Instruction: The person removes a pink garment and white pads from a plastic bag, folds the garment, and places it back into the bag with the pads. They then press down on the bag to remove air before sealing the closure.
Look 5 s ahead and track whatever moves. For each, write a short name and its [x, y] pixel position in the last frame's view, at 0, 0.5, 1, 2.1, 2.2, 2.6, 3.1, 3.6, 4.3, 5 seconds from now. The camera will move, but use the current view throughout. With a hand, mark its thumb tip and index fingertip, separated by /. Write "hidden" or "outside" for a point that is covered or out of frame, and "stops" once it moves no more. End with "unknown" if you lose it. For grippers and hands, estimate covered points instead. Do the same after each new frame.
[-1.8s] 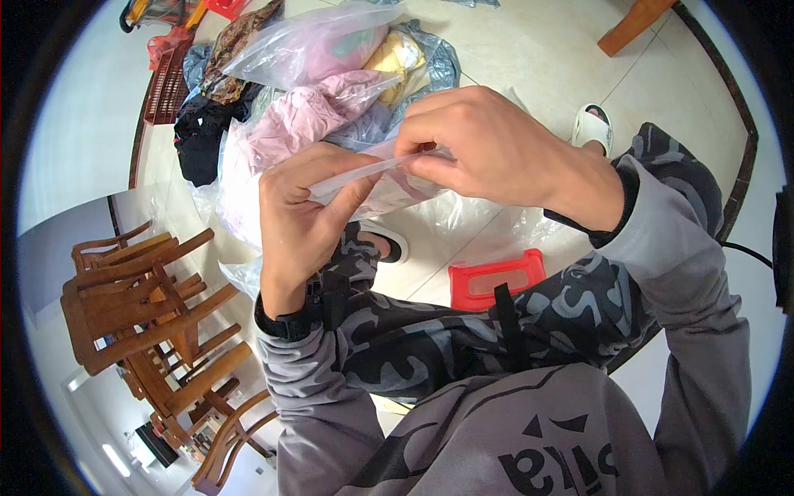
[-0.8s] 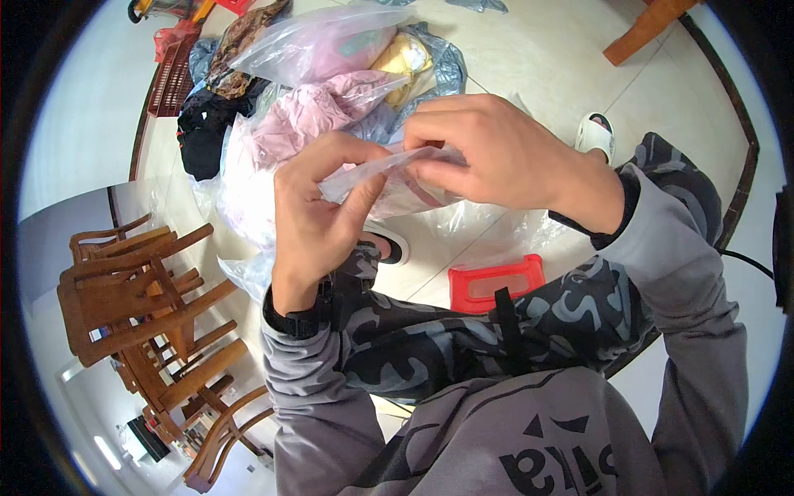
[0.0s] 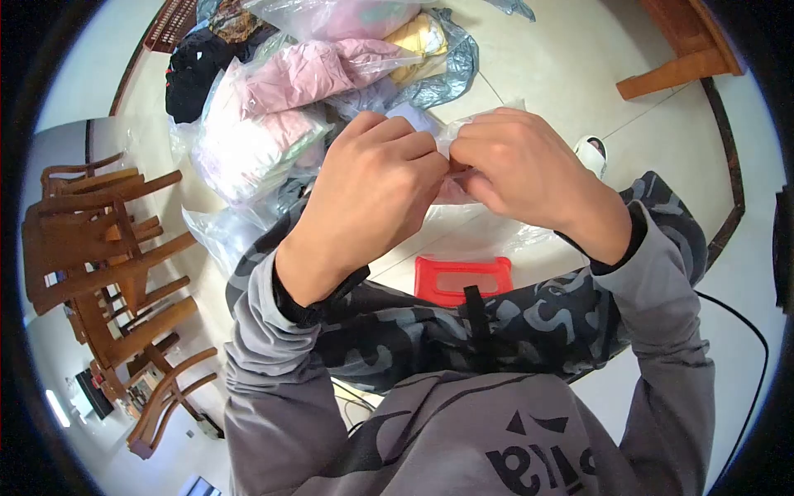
clear zip bag with pink garment: [452, 186] [433, 175] [460, 178] [445, 171] [447, 172] [442, 181] [440, 177] stops
left hand: [424, 187]/[433, 172] [392, 174]/[398, 157] [437, 175]/[432, 163] [417, 167]/[417, 156] [424, 172]/[423, 164] [422, 173]/[417, 163] [421, 171]/[418, 163] [419, 173]/[417, 162] [422, 172]/[424, 158] [422, 166]/[416, 156]
right hand: [468, 172]/[467, 160] [486, 168]/[490, 154] [471, 168]/[472, 155] [469, 164]/[474, 153] [468, 167]/[473, 156] [465, 169]/[466, 161] [462, 166]/[464, 156] [462, 166]/[463, 158] [456, 170]/[457, 156] [457, 169]/[457, 155]

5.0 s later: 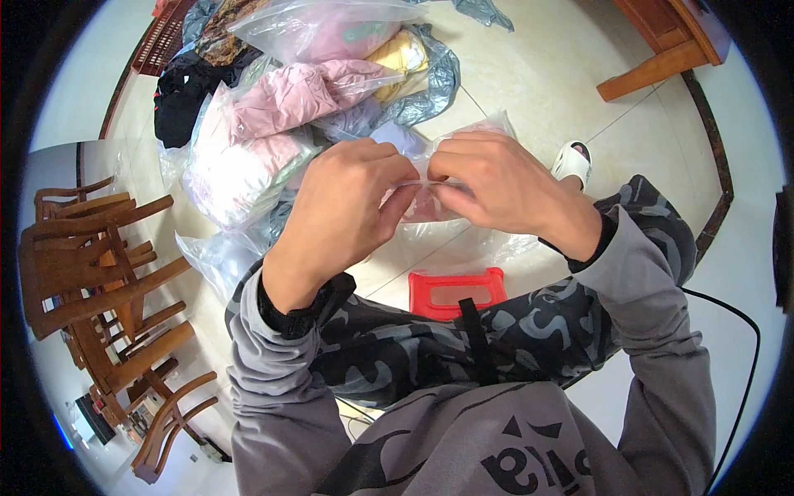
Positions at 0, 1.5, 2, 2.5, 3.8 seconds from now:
clear zip bag with pink garment: [423, 201] [409, 196] [407, 179] [416, 187] [513, 89]
left hand: [411, 191]/[405, 181] [375, 171]/[369, 166] [380, 173]/[376, 123] [360, 173]/[364, 158] [383, 117]/[378, 108]
right hand: [445, 191]/[444, 178] [431, 174]/[427, 156] [454, 166]/[454, 158] [485, 187]/[482, 149] [650, 15]/[620, 21]

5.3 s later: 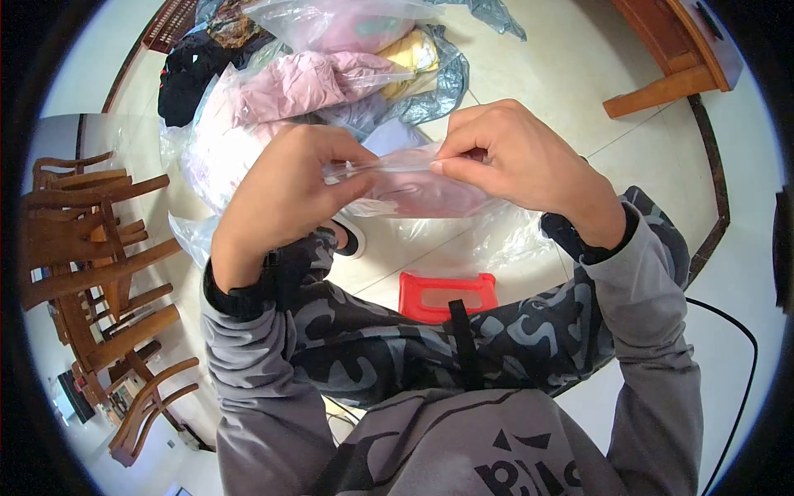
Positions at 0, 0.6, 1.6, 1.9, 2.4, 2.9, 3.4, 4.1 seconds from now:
clear zip bag with pink garment: [416, 186] [420, 188] [414, 204] [413, 204] [412, 206] [410, 200] [389, 187] [424, 193]
left hand: [370, 175]/[369, 167] [387, 195]/[383, 185] [390, 195]/[385, 183] [390, 194]/[384, 184] [395, 192]/[391, 182] [392, 192]/[391, 181] [348, 174]/[337, 163] [392, 187]/[392, 172]
right hand: [445, 167]/[451, 160] [453, 178]/[443, 157] [429, 188]/[430, 177] [428, 188]/[430, 178] [427, 187]/[427, 173] [422, 189]/[421, 177] [427, 172]/[432, 163] [454, 175]/[455, 167]

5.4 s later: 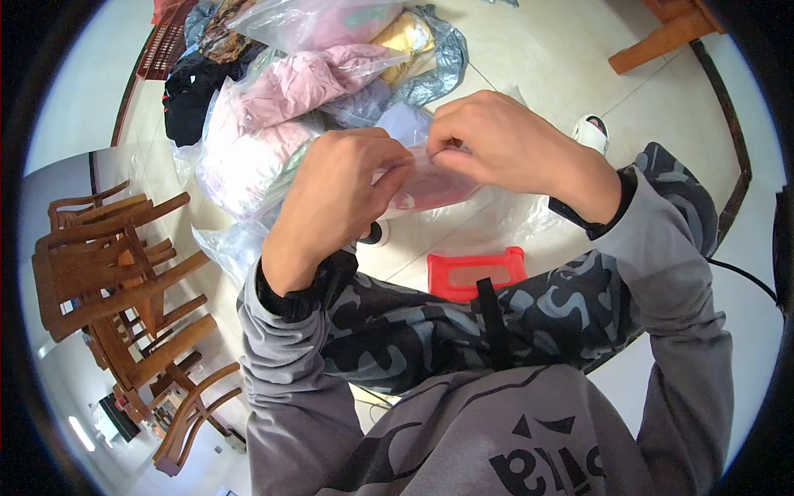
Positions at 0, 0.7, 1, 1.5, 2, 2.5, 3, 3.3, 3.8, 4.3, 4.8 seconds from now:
left hand: [401, 173]/[396, 162] [398, 172]/[394, 160] [395, 172]/[392, 160] [398, 171]/[392, 160] [392, 165]/[393, 154] [391, 166]/[394, 156] [388, 171]/[386, 159] [401, 168]/[400, 153] [390, 161]/[391, 152] [406, 167]/[397, 156] [399, 167]/[393, 157]
right hand: [445, 156]/[445, 152] [441, 160]/[444, 153] [438, 159]/[441, 156] [439, 158]/[439, 154] [433, 154]/[434, 146] [428, 157]/[429, 149] [435, 150]/[435, 140] [435, 154]/[435, 144] [440, 145]/[439, 132] [443, 152]/[446, 147] [439, 155]/[441, 146]

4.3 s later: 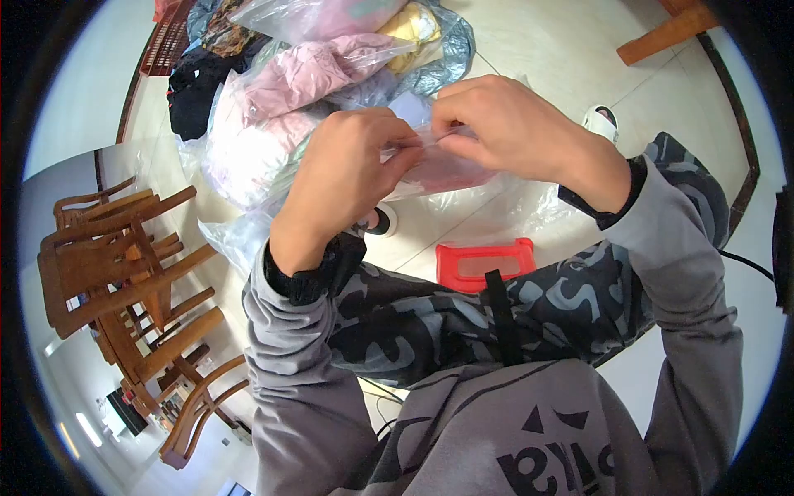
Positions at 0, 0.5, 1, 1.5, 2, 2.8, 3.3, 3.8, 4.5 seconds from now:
clear zip bag with pink garment: [437, 165] [431, 160] [427, 159] [432, 164] [439, 169] [443, 151] [413, 120] [389, 131] [337, 109]
left hand: [413, 153]/[404, 142] [406, 153]/[399, 143] [403, 154]/[396, 146] [404, 152]/[402, 142] [413, 156]/[414, 143] [421, 141]/[422, 133] [340, 133]/[334, 127] [336, 122]/[322, 109] [309, 115]/[304, 110]
right hand: [452, 138]/[454, 133] [447, 141]/[449, 131] [449, 137]/[454, 129] [446, 137]/[450, 126] [447, 145]/[448, 137] [458, 125]/[454, 118] [472, 86]/[475, 76] [423, 107]/[422, 92] [347, 86]/[346, 78]

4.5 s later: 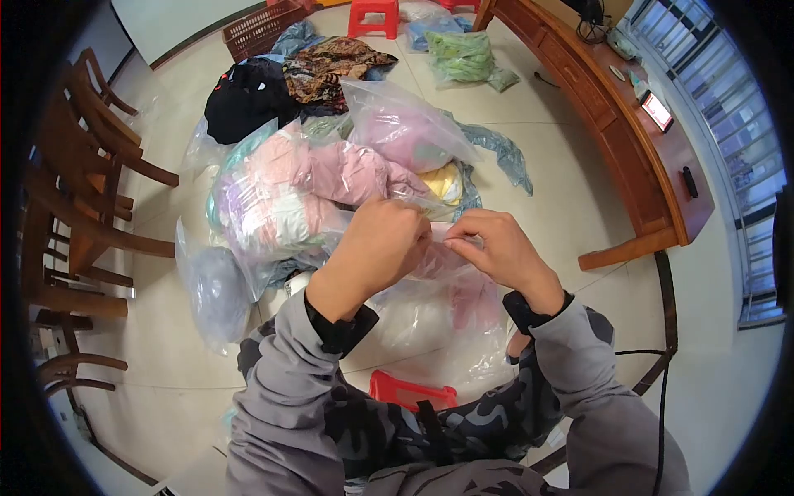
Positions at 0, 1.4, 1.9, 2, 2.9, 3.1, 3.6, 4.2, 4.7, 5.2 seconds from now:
clear zip bag with pink garment: [439, 255] [441, 273] [441, 275] [441, 273] [444, 282] [441, 279] [444, 280] [449, 279] [450, 267] [444, 274]
left hand: [420, 247]/[416, 240] [422, 262]/[420, 255] [425, 261]/[427, 251] [428, 262]/[430, 252] [431, 265]/[433, 256] [426, 262]/[426, 255] [431, 262]/[429, 257] [439, 260]/[436, 255] [432, 252]/[429, 250] [427, 256]/[425, 253]
right hand: [454, 246]/[454, 239] [455, 263]/[457, 252] [450, 260]/[454, 251] [449, 259]/[452, 251] [458, 263]/[461, 254] [462, 259]/[467, 253] [463, 262]/[467, 254] [463, 260]/[466, 250] [469, 256]/[472, 249] [460, 259]/[465, 249]

